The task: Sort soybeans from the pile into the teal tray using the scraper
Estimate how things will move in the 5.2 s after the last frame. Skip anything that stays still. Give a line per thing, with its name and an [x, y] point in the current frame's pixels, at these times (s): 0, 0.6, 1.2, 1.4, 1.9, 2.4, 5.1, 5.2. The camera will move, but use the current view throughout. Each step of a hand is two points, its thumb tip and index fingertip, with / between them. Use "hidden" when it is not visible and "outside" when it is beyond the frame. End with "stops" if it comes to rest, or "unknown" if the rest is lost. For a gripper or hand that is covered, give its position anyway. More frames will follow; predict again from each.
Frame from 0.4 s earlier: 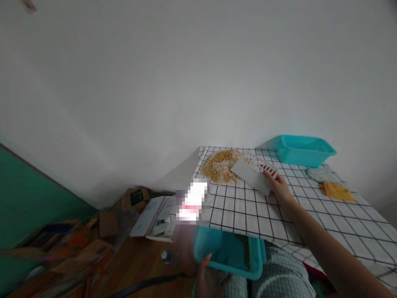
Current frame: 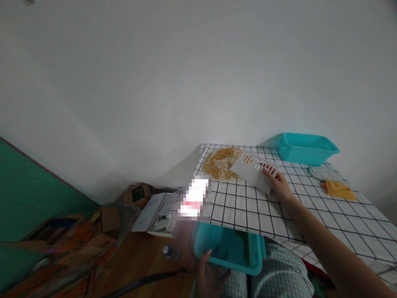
white slotted scraper: [254, 171] [254, 173] [258, 173] [257, 173] [259, 173] [261, 175] [260, 190] [259, 190]
right hand: [265, 170]/[261, 167] [264, 171]/[260, 169] [268, 170]/[265, 166] [268, 170]/[264, 167] [269, 170]/[265, 167] [270, 170]/[266, 168] [271, 190]/[266, 186] [270, 190]/[266, 186]

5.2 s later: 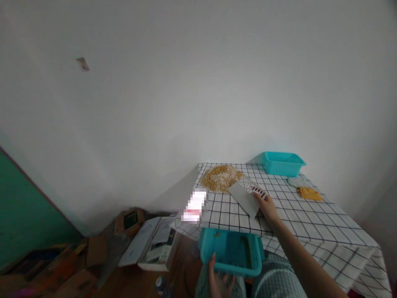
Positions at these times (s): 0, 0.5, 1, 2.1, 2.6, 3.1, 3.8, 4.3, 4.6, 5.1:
white slotted scraper: [247, 195] [246, 196] [247, 197] [246, 197] [247, 197] [247, 199] [245, 200] [239, 203] [237, 212] [247, 196]
teal tray with side latches: [231, 252] [230, 252] [230, 252] [225, 250] [225, 250] [225, 250] [224, 249] stops
left hand: [210, 257]/[214, 255] [211, 257]/[212, 255] [212, 258]/[212, 255] [207, 255]/[209, 252] [207, 255]/[208, 253] [207, 255]/[209, 253] [206, 255]/[207, 253] stops
right hand: [255, 193]/[253, 192] [255, 193]/[252, 191] [254, 194]/[253, 192] [255, 194]/[252, 192] [254, 194]/[252, 192] [254, 194]/[252, 192] [252, 195]/[250, 194] [247, 199]/[244, 200] [246, 203]/[244, 204] [257, 192]/[253, 191]

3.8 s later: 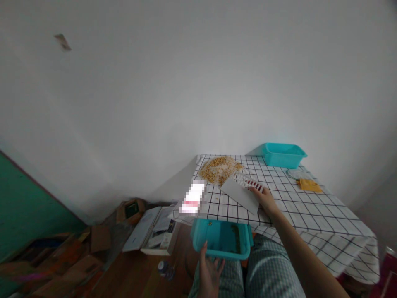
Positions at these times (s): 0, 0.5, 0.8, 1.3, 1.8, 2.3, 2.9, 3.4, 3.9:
white slotted scraper: [244, 192] [238, 196] [236, 204] [246, 188] [244, 191] [246, 190] [243, 188] [240, 188] [237, 179]
right hand: [251, 188]/[249, 186] [246, 192]/[243, 192] [245, 195]/[243, 196] [256, 184]/[253, 183] [253, 185]/[250, 185] [254, 184]/[251, 184] [252, 183]/[248, 184] [250, 185]/[245, 185] [245, 174]/[242, 176]

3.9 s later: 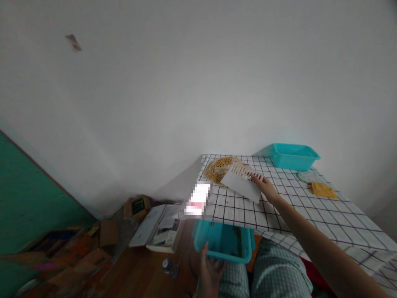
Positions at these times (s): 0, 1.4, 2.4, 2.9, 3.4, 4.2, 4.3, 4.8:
white slotted scraper: [244, 181] [240, 186] [239, 205] [247, 182] [251, 184] stops
right hand: [252, 177]/[249, 178] [249, 179]/[246, 183] [246, 192]/[243, 197] [259, 177]/[255, 178] [261, 176]/[258, 178] [261, 177]/[259, 180] stops

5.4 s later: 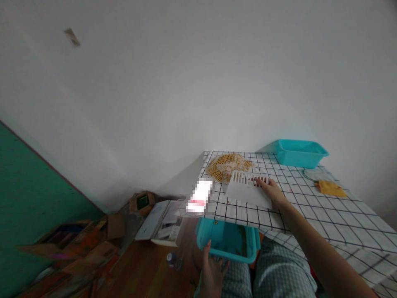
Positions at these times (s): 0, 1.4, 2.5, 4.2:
white slotted scraper: [249, 189] [253, 181] [255, 178] [251, 180]
teal tray with side latches: [227, 240] [228, 240] [237, 234] hidden
left hand: [210, 243]/[212, 240] [211, 243]/[213, 240] [217, 236]/[219, 234] unknown
right hand: [257, 179]/[257, 183] [262, 175]/[261, 179] [265, 172]/[262, 175] [262, 173]/[257, 175]

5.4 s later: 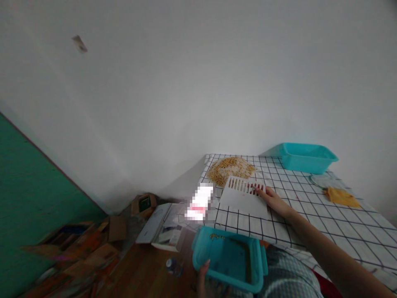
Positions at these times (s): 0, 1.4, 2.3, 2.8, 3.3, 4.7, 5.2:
white slotted scraper: [244, 197] [258, 183] [265, 177] [257, 181] [256, 181] [254, 182] [254, 183]
right hand: [257, 189]/[252, 192] [270, 177]/[267, 180] [278, 174]/[275, 175] [272, 176]/[267, 174] [269, 176]/[264, 176] stops

